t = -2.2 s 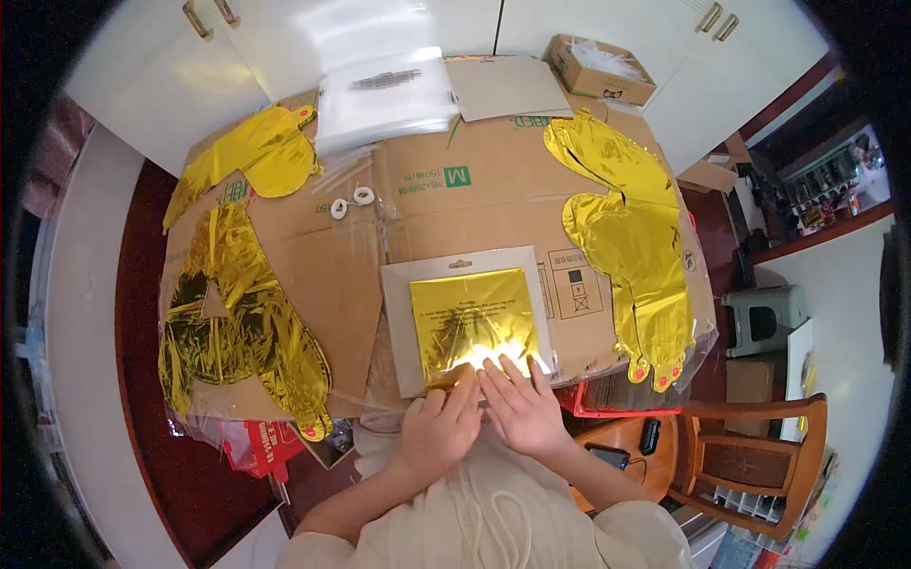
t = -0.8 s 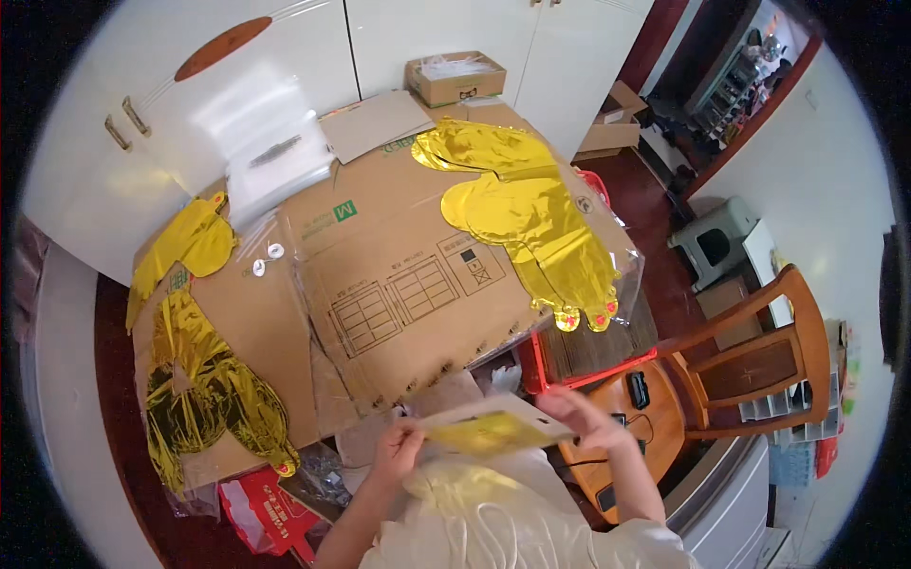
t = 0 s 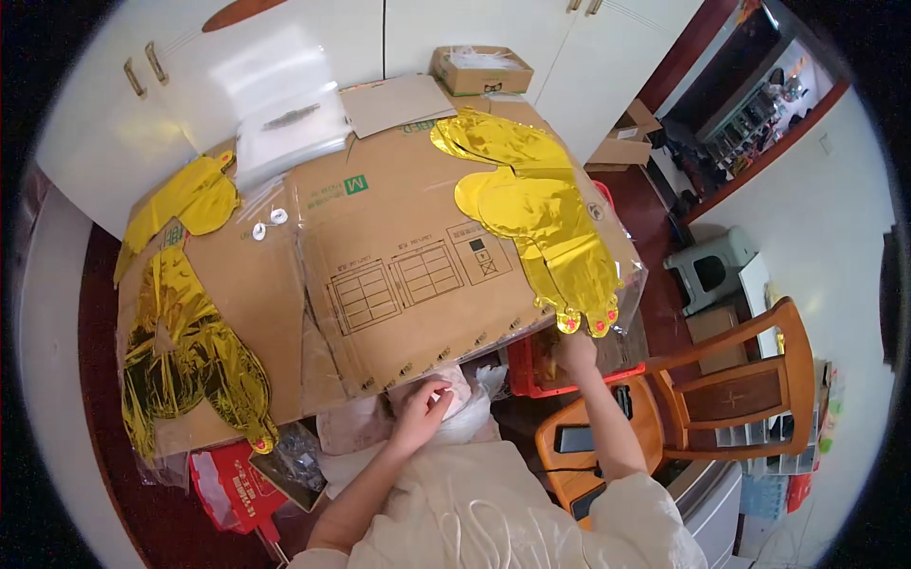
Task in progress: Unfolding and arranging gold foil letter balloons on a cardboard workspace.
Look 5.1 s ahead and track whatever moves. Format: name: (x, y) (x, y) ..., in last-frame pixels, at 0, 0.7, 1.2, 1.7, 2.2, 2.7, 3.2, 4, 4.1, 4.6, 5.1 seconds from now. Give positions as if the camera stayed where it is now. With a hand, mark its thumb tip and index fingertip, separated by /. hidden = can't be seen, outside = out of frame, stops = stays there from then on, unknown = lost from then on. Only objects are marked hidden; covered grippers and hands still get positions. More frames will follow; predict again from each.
left hand: (451, 397)/(448, 386) (398, 422)/(394, 407) (357, 441)/(354, 429) (366, 448)/(364, 438) (365, 451)/(365, 441) (370, 453)/(367, 443) (314, 459)/(316, 446) (251, 456)/(253, 449) (248, 460)/(247, 452) (214, 506)/(217, 501) (163, 476)/(154, 469)
right hand: (560, 344)/(565, 334) (545, 341)/(551, 331) (543, 348)/(539, 330) (539, 355)/(534, 341) (534, 343)/(529, 330) (530, 338)/(526, 324) (537, 360)/(532, 342) (344, 433)/(316, 411) (273, 444)/(246, 423) (157, 444)/(149, 427) (153, 424)/(156, 420)

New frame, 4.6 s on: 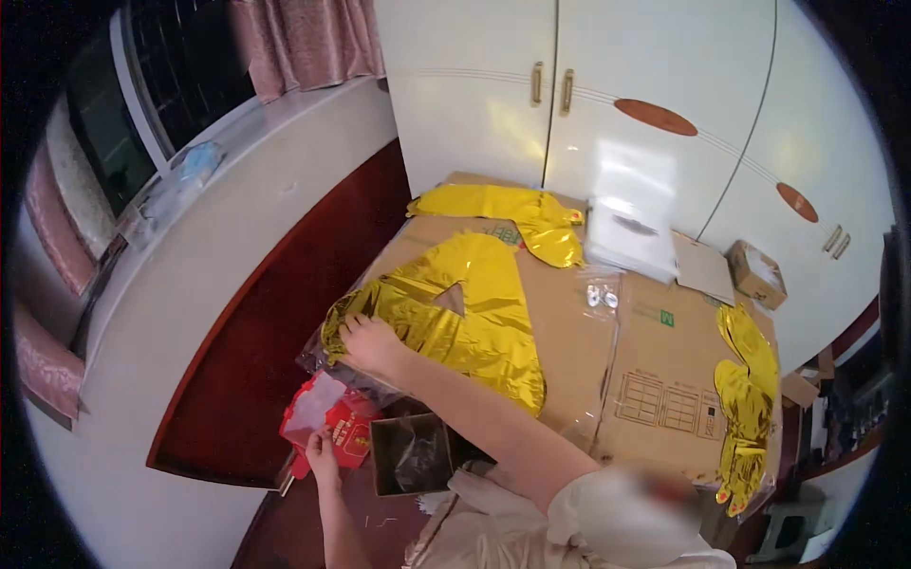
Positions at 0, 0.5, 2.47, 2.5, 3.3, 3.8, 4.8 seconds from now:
gold foil letter A balloon: (474, 306) (467, 313) (644, 395) (644, 395) (663, 398) (655, 397) (664, 358)
left hand: (326, 428)/(331, 427) (325, 376)/(323, 363) (482, 350)/(484, 315) (508, 366)/(512, 328) (544, 460)/(562, 447) (521, 433)/(536, 422) (718, 424)/(731, 404)
right hand: (346, 351)/(351, 334) (357, 336)/(360, 335) (712, 448)/(713, 445) (711, 450)/(712, 446) (616, 456)/(626, 426) (628, 442)/(639, 415) (733, 410)/(735, 412)

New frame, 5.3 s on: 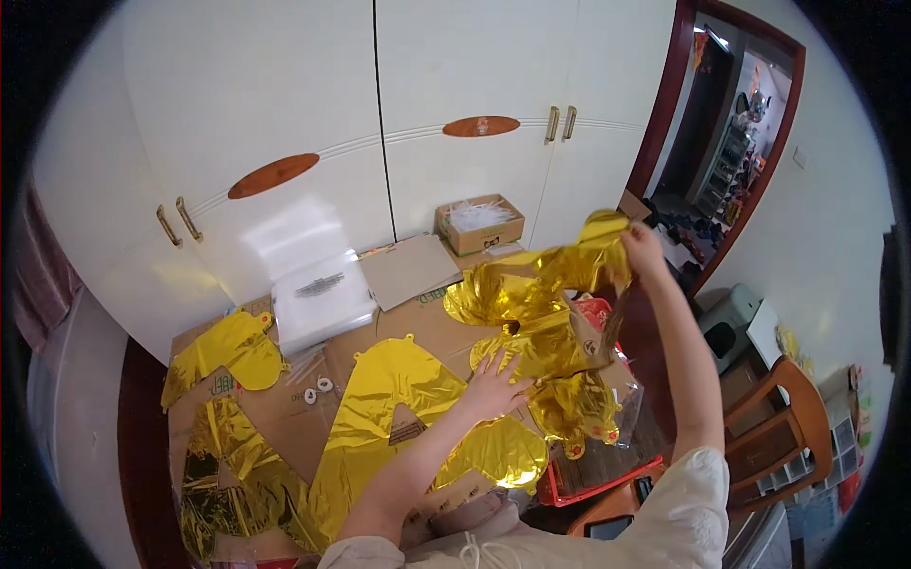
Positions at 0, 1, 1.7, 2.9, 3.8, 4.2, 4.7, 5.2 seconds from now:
curved gold foil balloon: (562, 277) (550, 268) (420, 393) (314, 427) (419, 446) (420, 447) (424, 451) (423, 460)
left hand: (525, 399)/(529, 380) (542, 431)/(552, 400) (480, 438)/(384, 404) (388, 534)/(377, 525) (410, 415)/(400, 381) (409, 421)/(389, 391) (418, 426)/(397, 392) (419, 424)/(399, 391)
right hand: (620, 233)/(618, 229) (583, 214)/(580, 212) (389, 274)/(389, 263) (381, 308)/(375, 308) (442, 391)/(436, 386) (447, 402)/(430, 368) (447, 373)/(433, 360) (421, 393)/(408, 373)

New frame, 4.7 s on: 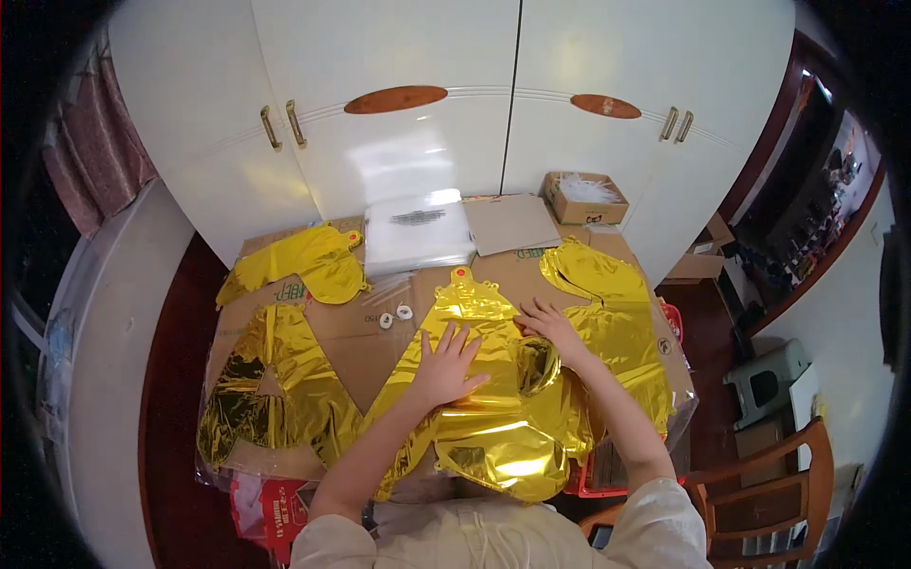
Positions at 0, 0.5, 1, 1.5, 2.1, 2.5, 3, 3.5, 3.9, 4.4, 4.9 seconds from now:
curved gold foil balloon: (492, 401) (493, 407) (499, 403) (499, 400) (505, 353) stops
left hand: (487, 377)/(475, 338) (489, 375)/(478, 337) (463, 410)/(448, 377) (466, 462)/(456, 435) (320, 320)/(320, 315) (325, 304)/(328, 285) (325, 285)/(326, 283) (319, 277)/(318, 278) (323, 282)/(327, 284) (329, 290)/(330, 288) (328, 282)/(327, 284)
right hand: (528, 333)/(518, 317) (501, 345)/(494, 322) (491, 355)/(485, 332) (487, 357)/(481, 333) (425, 334)/(416, 316) (342, 304)/(349, 297) (334, 291)/(337, 276) (356, 293)/(356, 289) (350, 288)/(357, 280) (346, 282)/(352, 274) (338, 306)/(333, 288)

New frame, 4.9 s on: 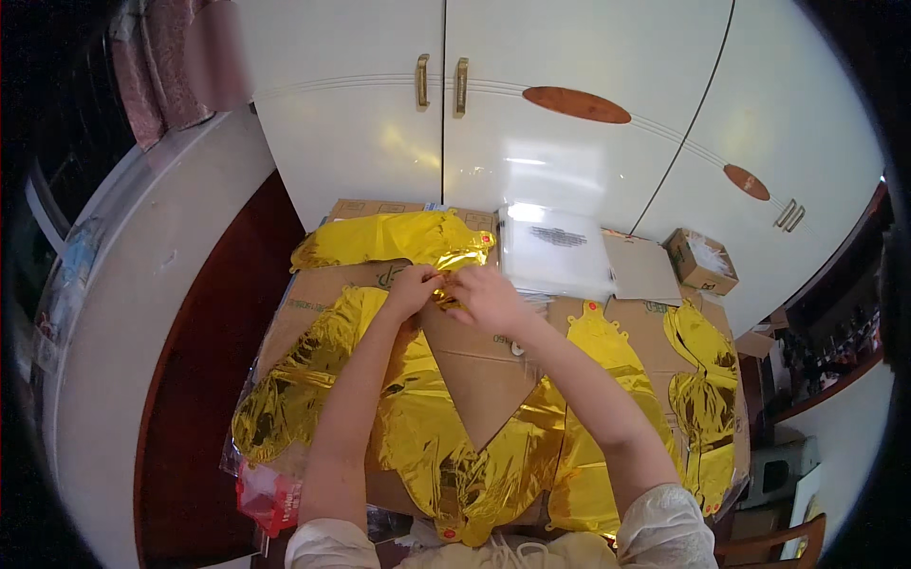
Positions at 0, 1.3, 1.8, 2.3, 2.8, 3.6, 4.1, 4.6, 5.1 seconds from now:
long gold foil balloon: (404, 239) (321, 110) (586, 268) (572, 387) (612, 441) (589, 425) (595, 433) (589, 430) (597, 442)
left hand: (441, 279)/(436, 279) outside (811, 188)/(771, 81) (472, 518)/(453, 490) (615, 541)/(628, 535) outside/(624, 567) (568, 468)/(576, 428) (569, 440)/(570, 394) (569, 439)/(575, 389)
right hand: (455, 311)/(454, 290) (503, 275)/(474, 281) (503, 394)/(457, 401) (684, 295)/(685, 271) (627, 306)/(627, 309) (612, 313)/(611, 302) (595, 324)/(596, 307) (596, 325)/(599, 306) (634, 385)/(642, 365)

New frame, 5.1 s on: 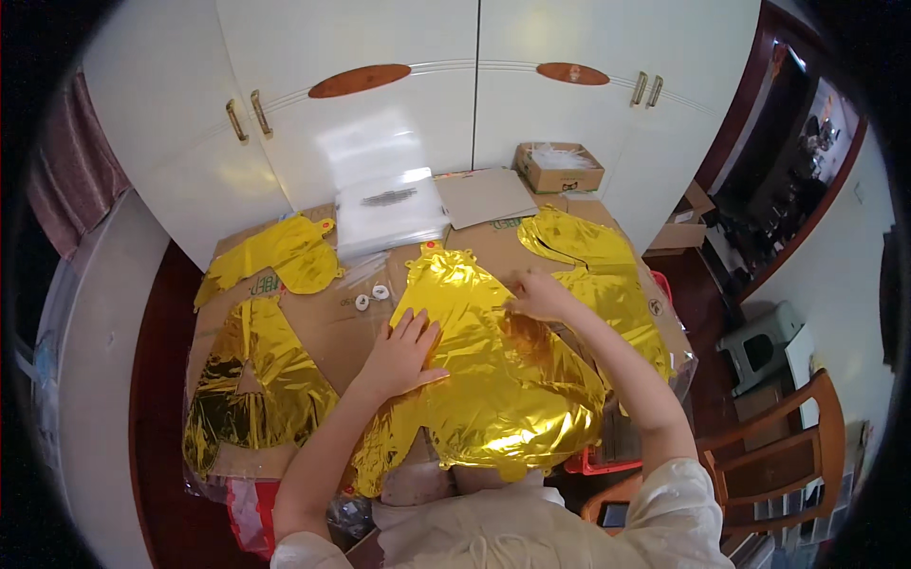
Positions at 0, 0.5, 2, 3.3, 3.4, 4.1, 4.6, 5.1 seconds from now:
long gold foil balloon: (481, 370) (489, 374) (483, 383) (497, 388) (496, 390) (494, 386) (481, 372) (490, 381)
left hand: (448, 374)/(437, 324) (469, 375)/(469, 321) (491, 348)/(490, 320) (483, 334)/(488, 305) (483, 345)/(486, 310) (483, 425)/(491, 382) (478, 424)/(488, 382) (485, 443)/(497, 392)
right hand: (506, 304)/(511, 282) (511, 320)/(517, 304) (497, 360)/(493, 336) (573, 444)/(559, 446) (567, 443)/(557, 445) (563, 446)/(566, 439) (504, 469)/(499, 456) (543, 470)/(563, 440)

